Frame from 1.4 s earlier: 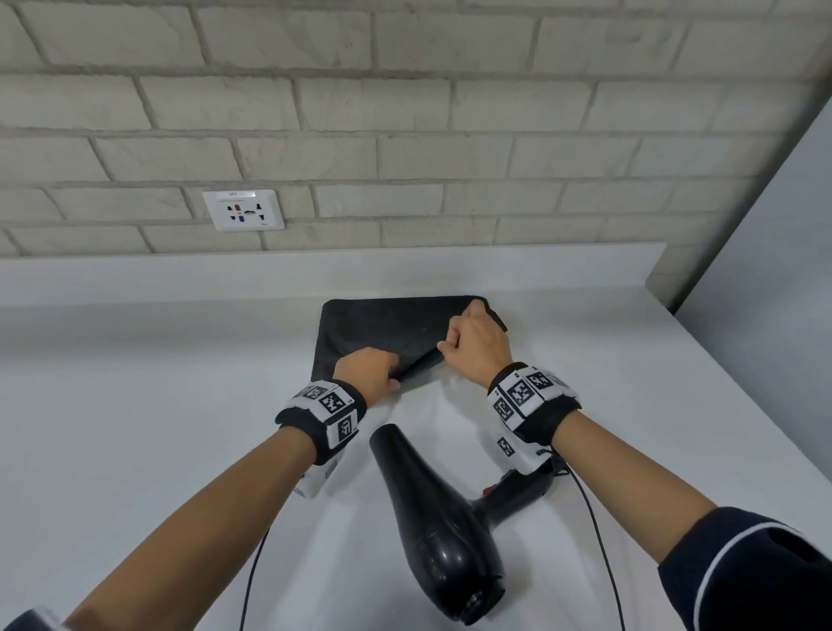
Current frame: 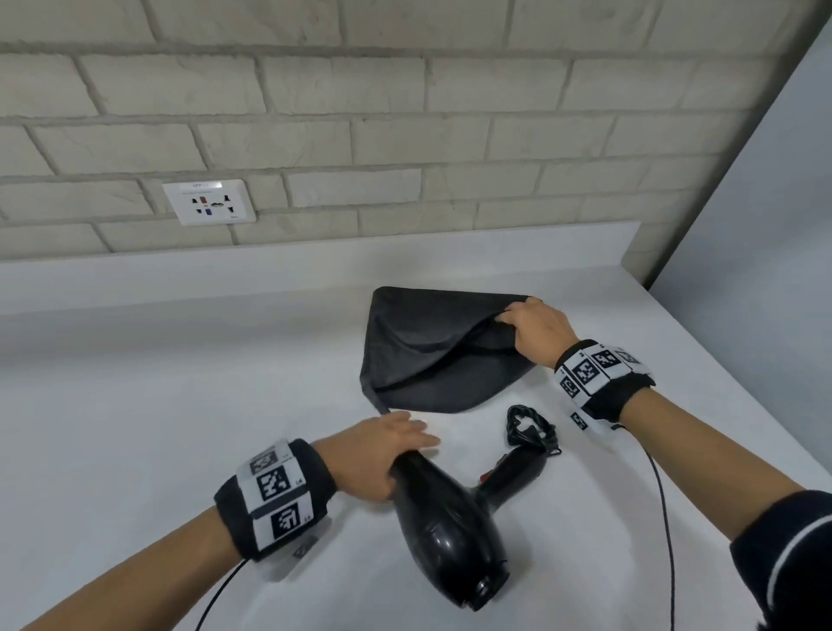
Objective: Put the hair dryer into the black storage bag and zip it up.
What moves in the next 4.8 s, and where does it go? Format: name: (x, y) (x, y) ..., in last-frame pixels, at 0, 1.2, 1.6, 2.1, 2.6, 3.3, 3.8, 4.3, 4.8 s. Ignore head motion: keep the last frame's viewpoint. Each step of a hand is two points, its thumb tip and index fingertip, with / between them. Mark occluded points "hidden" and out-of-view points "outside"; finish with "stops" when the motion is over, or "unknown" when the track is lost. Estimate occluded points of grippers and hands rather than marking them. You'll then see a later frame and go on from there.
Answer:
black hair dryer: (449, 527) (403, 535) (430, 521) (433, 523) (430, 524) (444, 490) (446, 468) (461, 458) (486, 397)
black zippered storage bag: (442, 346) (480, 346) (485, 343) (490, 346) (496, 350) (509, 352) (509, 350) (505, 353) (511, 338)
left hand: (403, 481)/(439, 437) (377, 582)/(361, 500) (409, 582)/(419, 468) (434, 411)/(395, 395) (458, 457)/(433, 440) (485, 425)/(468, 398) (416, 448)/(426, 387) (391, 466)/(400, 432) (440, 434)/(424, 395)
right hand: (525, 326)/(492, 319) (509, 360)/(504, 353) (502, 376)/(502, 357) (508, 377)/(509, 357) (516, 393)/(509, 367) (549, 410)/(504, 383) (535, 408)/(508, 381) (525, 432)/(509, 412) (540, 412)/(521, 359)

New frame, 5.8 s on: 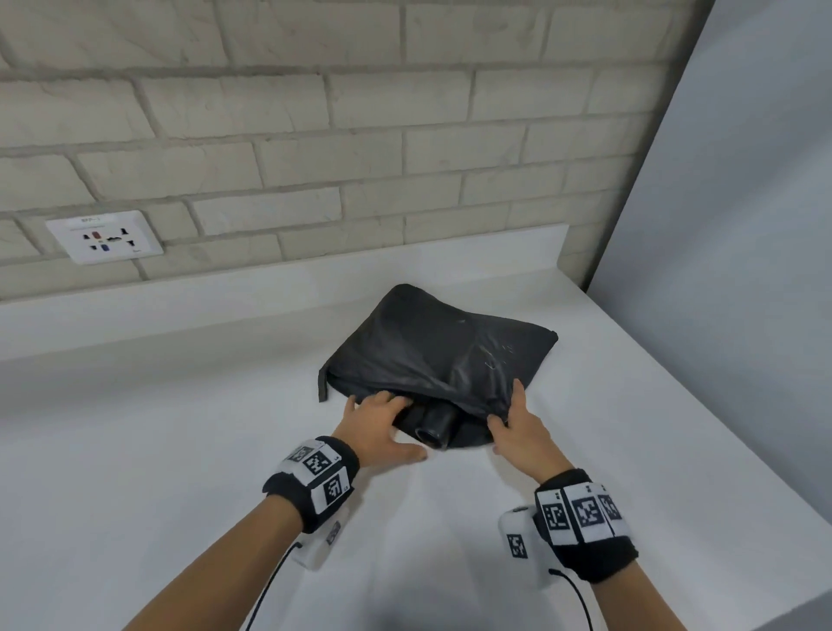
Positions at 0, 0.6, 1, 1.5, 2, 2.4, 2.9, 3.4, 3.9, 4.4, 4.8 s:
black hair dryer: (437, 422) (437, 422) (428, 466) hidden hidden hidden hidden hidden hidden hidden hidden
black zippered storage bag: (437, 359) (388, 393) (367, 408) (369, 391) (367, 394) (363, 395) (350, 396) (347, 398) (347, 395) (347, 393) (354, 391)
left hand: (426, 451)/(411, 402) (376, 496)/(364, 456) (437, 492)/(405, 456) (433, 429)/(404, 424) (314, 469)/(285, 445) (274, 485)/(276, 463) (266, 484)/(262, 475) (457, 430)/(455, 432) (455, 423)/(448, 430) (446, 420)/(443, 429) (361, 439)/(355, 454)
right hand: (490, 412)/(514, 375) (485, 401)/(491, 389) (475, 429)/(467, 405) (489, 448)/(468, 422) (443, 443)/(456, 377) (420, 436)/(437, 398) (442, 438)/(453, 424) (483, 391)/(462, 408) (464, 397)/(464, 405) (447, 394)/(454, 429) (462, 394)/(472, 419)

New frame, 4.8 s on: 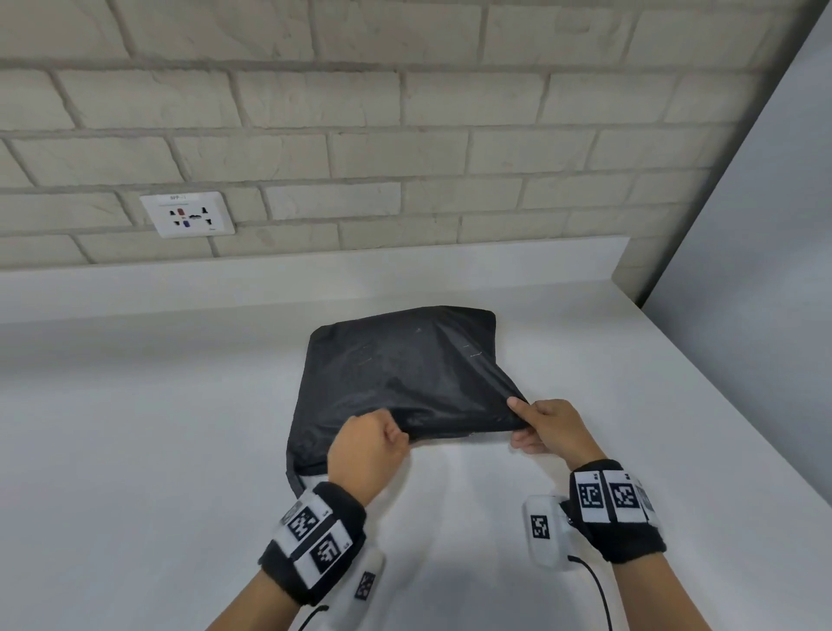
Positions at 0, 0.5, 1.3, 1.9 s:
black zippered storage bag: (400, 380) (403, 381) (396, 382) (384, 389)
left hand: (403, 427)/(397, 441) (331, 436)/(326, 455) (270, 453)/(265, 468) (281, 491)/(284, 469)
right hand: (506, 397)/(513, 423) (504, 422)/(507, 406) (502, 407)/(504, 391) (421, 445)/(439, 373)

